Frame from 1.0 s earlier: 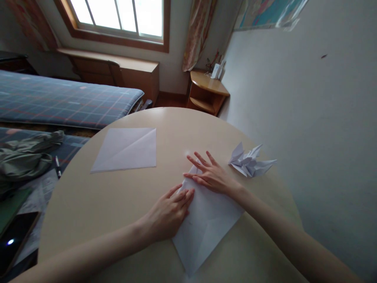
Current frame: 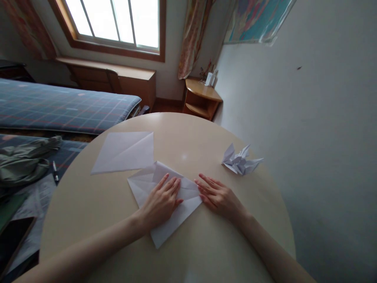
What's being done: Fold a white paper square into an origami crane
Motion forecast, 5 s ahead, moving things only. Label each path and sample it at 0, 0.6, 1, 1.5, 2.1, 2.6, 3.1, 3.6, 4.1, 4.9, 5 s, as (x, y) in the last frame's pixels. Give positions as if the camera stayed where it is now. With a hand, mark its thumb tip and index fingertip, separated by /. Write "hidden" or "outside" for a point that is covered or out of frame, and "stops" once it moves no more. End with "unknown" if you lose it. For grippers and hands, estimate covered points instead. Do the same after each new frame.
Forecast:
white paper square with creases: (166, 197) (174, 182) (174, 182) (174, 182) (174, 183) (176, 185) (178, 184) (176, 180) (176, 181) (180, 190) (181, 198)
left hand: (183, 198)/(182, 184) (179, 194)/(186, 187) (180, 194)/(188, 188) (179, 195)/(189, 188) (178, 194)/(187, 187) (178, 194)/(181, 169) (179, 194)/(181, 179) (188, 237)/(188, 196) (187, 219)/(191, 202) (187, 210)/(197, 194) (185, 213)/(197, 202)
right hand: (203, 195)/(194, 186) (193, 213)/(195, 215) (193, 189)/(202, 193) (194, 189)/(202, 195) (193, 200)/(202, 205) (200, 192)/(195, 185) (206, 194)/(196, 191) (204, 193)/(193, 187) (205, 192)/(195, 191) (208, 187)/(209, 191) (208, 186)/(210, 191)

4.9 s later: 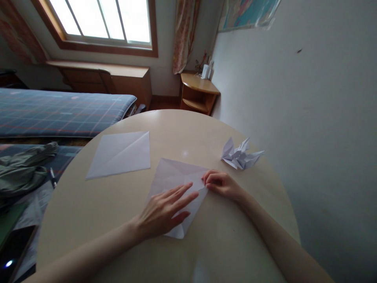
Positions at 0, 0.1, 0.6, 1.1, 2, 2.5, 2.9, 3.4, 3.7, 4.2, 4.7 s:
white paper square with creases: (178, 190) (179, 198) (183, 203) (183, 200) (183, 206) stops
left hand: (186, 211)/(196, 194) (184, 214)/(197, 201) (184, 224)/(201, 211) (189, 220)/(196, 199) (195, 227)/(195, 200) (195, 230)/(194, 202) unknown
right hand: (207, 185)/(208, 189) (207, 184)/(210, 189) (203, 179)/(205, 180) (205, 178)/(200, 167) (199, 185)/(193, 171) (198, 186)/(193, 172) unknown

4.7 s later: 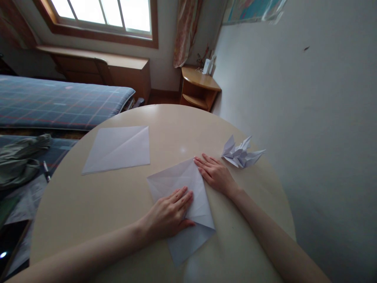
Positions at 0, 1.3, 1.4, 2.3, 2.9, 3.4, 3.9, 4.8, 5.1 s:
right hand: (200, 169)/(193, 161) (199, 172)/(192, 164) (199, 172)/(193, 163) (199, 168)/(194, 160) (200, 163)/(205, 169) (199, 180)/(208, 185) (200, 172)/(204, 176) (199, 154)/(202, 159) (200, 156)/(201, 161)

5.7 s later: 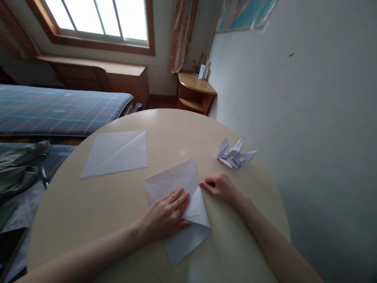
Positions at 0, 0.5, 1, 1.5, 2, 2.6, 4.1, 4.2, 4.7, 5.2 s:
white paper square with creases: (180, 204) (179, 204) (184, 205) (183, 196) (183, 192) (181, 175) (177, 173) stops
left hand: (189, 224)/(189, 200) (187, 222)/(193, 200) (185, 221)/(183, 185) (179, 228)/(181, 191) (159, 217)/(176, 212) (156, 171)/(149, 182) (171, 184)/(172, 168) (167, 183)/(172, 169) (154, 185)/(161, 165) (156, 186)/(155, 154)
right hand: (200, 184)/(212, 191) (200, 183)/(210, 191) (207, 182)/(192, 180) (202, 188)/(195, 183) (214, 185)/(197, 188) (207, 179)/(211, 185) (188, 180)/(180, 166) (191, 180)/(182, 166) (202, 178)/(195, 165) (204, 174)/(198, 160)

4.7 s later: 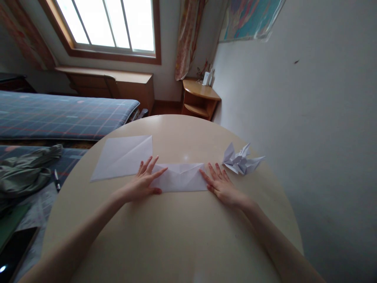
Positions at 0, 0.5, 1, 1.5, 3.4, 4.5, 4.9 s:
white paper square with creases: (182, 178) (181, 176) (190, 172) (193, 175) (187, 173) (184, 178) (183, 178)
left hand: (160, 189)/(167, 170) (161, 191)/(161, 159) (162, 178)/(168, 163) (176, 197)/(176, 183) (165, 181)/(167, 187) (176, 184)/(177, 172) (183, 186)/(179, 172)
right hand: (207, 184)/(200, 171) (210, 180)/(204, 165) (223, 169)/(212, 160) (217, 171)/(214, 161) (235, 178)/(206, 183) (196, 185)/(190, 173) (189, 187)/(189, 172)

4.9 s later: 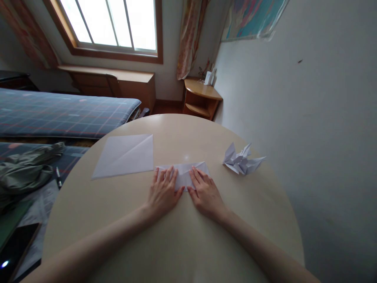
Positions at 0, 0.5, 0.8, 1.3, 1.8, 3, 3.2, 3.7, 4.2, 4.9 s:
white paper square with creases: (183, 177) (183, 177) (182, 177) (184, 177) (183, 176) (188, 179) (188, 179) (189, 193) (185, 194) (194, 173)
left hand: (183, 186)/(179, 171) (178, 186)/(174, 169) (170, 186)/(167, 165) (166, 189)/(172, 168) (166, 194)/(169, 162) (171, 179)/(172, 167) (171, 181)/(173, 170) (180, 193)/(180, 193) (176, 187)/(177, 190) (165, 178)/(160, 164)
right hand: (189, 187)/(189, 171) (194, 185)/(189, 172) (204, 182)/(197, 170) (205, 182)/(201, 168) (204, 180)/(205, 164) (209, 176)/(206, 174) (212, 174)/(208, 172) (214, 171)/(203, 171) (196, 190)/(198, 194) (210, 174)/(210, 176)

